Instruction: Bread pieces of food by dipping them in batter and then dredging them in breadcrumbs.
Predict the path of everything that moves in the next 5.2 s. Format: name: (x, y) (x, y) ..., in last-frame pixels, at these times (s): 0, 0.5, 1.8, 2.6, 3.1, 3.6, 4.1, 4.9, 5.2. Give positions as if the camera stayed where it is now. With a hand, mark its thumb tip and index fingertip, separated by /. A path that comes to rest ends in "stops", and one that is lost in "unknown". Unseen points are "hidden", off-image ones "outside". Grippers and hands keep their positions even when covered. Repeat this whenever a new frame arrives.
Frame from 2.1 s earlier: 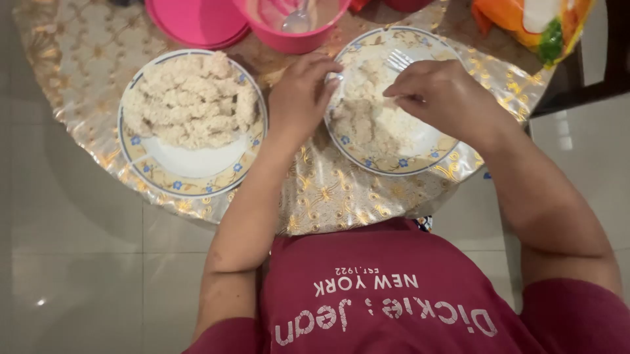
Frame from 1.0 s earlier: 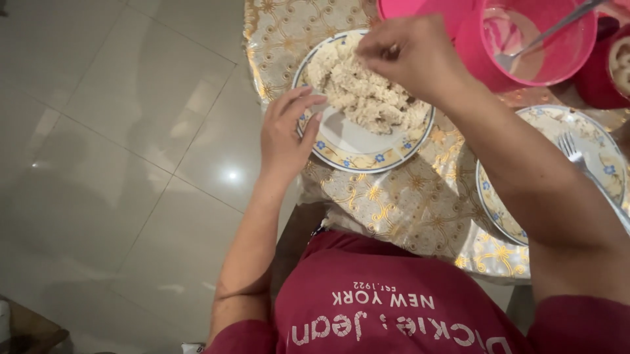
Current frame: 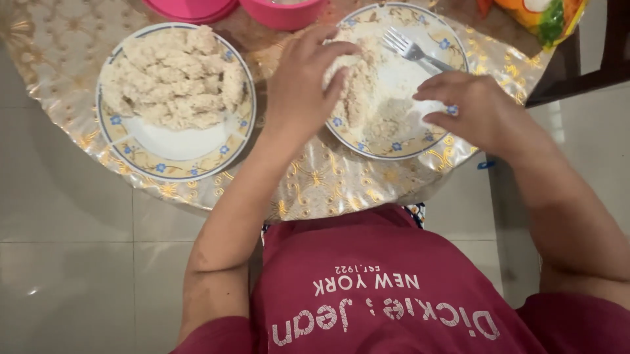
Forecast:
breaded food piece: hidden hidden (385, 91) (397, 80) (379, 68) (239, 103) hidden hidden hidden
left hand: (345, 71)/(353, 52) (334, 70)/(342, 50) (335, 72)/(344, 53) (334, 77)/(343, 56) (292, 134)/(296, 107) (183, 164)/(174, 147) (259, 120)/(261, 99) (331, 63)/(340, 48) (333, 65)/(343, 49)
right hand: (428, 122)/(418, 96) (409, 98)/(400, 75) (398, 95)/(393, 75) (413, 76)/(404, 61) (388, 73)/(376, 53) (249, 111)/(233, 90) (403, 35)/(429, 13) (437, 95)/(428, 84) (429, 72)/(415, 59)

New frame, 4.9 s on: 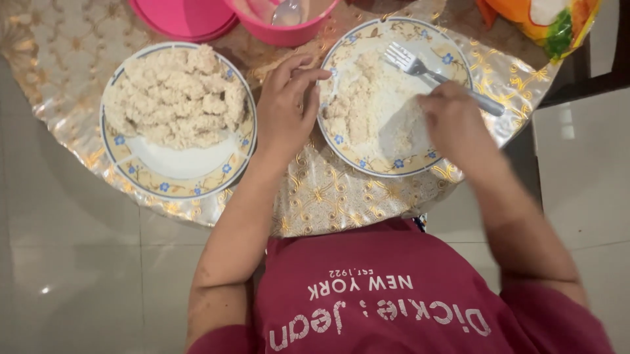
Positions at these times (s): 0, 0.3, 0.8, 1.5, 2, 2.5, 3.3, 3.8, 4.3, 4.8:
long breaded food strip: (358, 113) (358, 113) (358, 113) (358, 113) (358, 113) (358, 113) (358, 113) (391, 98) (397, 95) (397, 95)
right hand: (429, 113)/(419, 103) (418, 92)/(404, 80) (367, 124)/(368, 107) (368, 142)/(350, 131) (382, 141)/(378, 118) (381, 78)/(379, 70) (416, 88)/(421, 67) (393, 97)/(400, 67) (392, 143)/(363, 123) (358, 111)/(355, 101)

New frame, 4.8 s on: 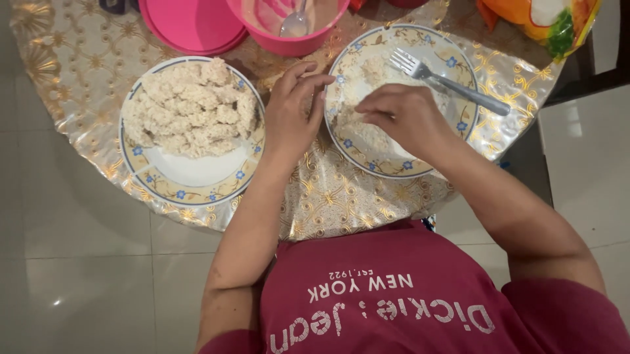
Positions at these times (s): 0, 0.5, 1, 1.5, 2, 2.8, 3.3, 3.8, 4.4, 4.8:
right hand: (364, 118)/(360, 108) (371, 136)/(344, 120) (394, 92)/(374, 76) (390, 128)/(386, 91) (394, 134)/(390, 100) (414, 111)/(420, 88) (391, 148)/(366, 145) (395, 87)/(392, 85) (402, 134)/(401, 97) (415, 116)/(426, 96)

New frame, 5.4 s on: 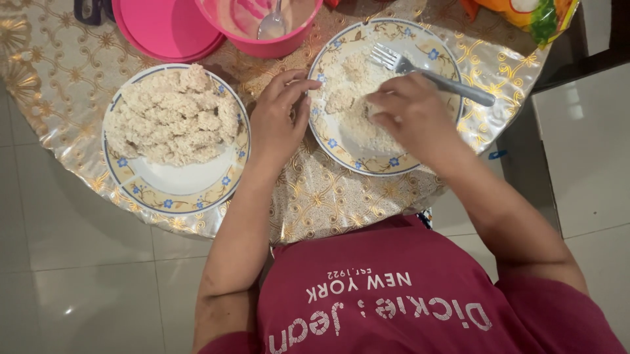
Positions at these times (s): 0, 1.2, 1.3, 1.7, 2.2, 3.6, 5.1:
long breaded food strip: (375, 108) (387, 99) (388, 103) (383, 90) (382, 102) (264, 123) hidden
left hand: (308, 100)/(316, 85) (308, 102)/(316, 85) (309, 102)/(315, 83) (309, 103)/(316, 84) (309, 103)/(316, 86) (232, 184)/(226, 163) (221, 176)/(217, 157)
right hand: (373, 120)/(370, 101) (399, 117)/(392, 83) (393, 119)/(387, 89) (384, 102)/(388, 74) (392, 100)/(383, 86) (320, 79)/(306, 60) (358, 78)/(377, 66)

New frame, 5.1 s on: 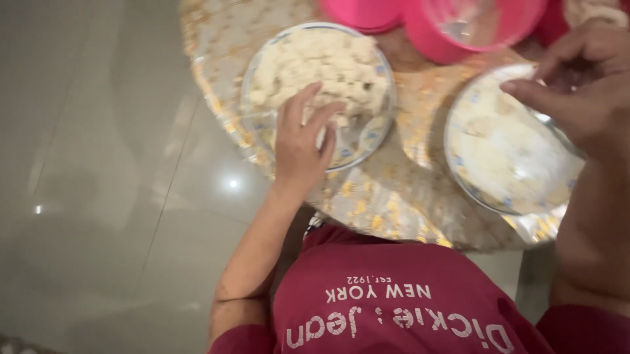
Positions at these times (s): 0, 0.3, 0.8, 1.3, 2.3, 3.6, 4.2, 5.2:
breaded food chunk: (479, 127) (479, 127) (479, 127) (479, 127) hidden (508, 129) (512, 122) (512, 122)
left hand: (329, 125)/(341, 104) (434, 130)/(459, 107) (446, 97)/(466, 78) (449, 97)/(471, 77) (448, 102)/(469, 81) stops
right hand: (511, 83)/(538, 78) (521, 144)/(525, 129) (516, 180)/(532, 148) (526, 126)/(516, 109) (494, 143)/(483, 122) (490, 150)/(495, 114) (527, 109)/(531, 102) (533, 135)/(529, 117)

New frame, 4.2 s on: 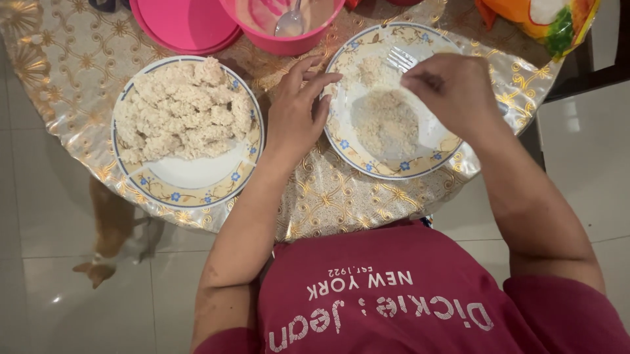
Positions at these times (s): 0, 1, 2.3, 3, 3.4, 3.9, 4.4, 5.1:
breaded food chunk: (386, 104) (386, 104) (395, 90) (255, 117) (175, 150) hidden hidden hidden
breaded food chunk: (370, 71) (370, 71) (370, 71) (370, 71) (370, 71) hidden hidden (386, 103)
left hand: (328, 101)/(336, 78) (330, 102)/(339, 81) (334, 103)/(344, 82) (162, 181)/(146, 161) (158, 191)/(137, 174) (208, 171)/(200, 146) (334, 113)/(345, 86) (330, 90)/(338, 69)
right hand: (407, 84)/(409, 76) (415, 110)/(403, 96) (407, 94)/(404, 77) (271, 114)/(263, 94) (176, 140)/(172, 131) (271, 61)/(271, 56) (406, 79)/(396, 65) (404, 121)/(399, 102)

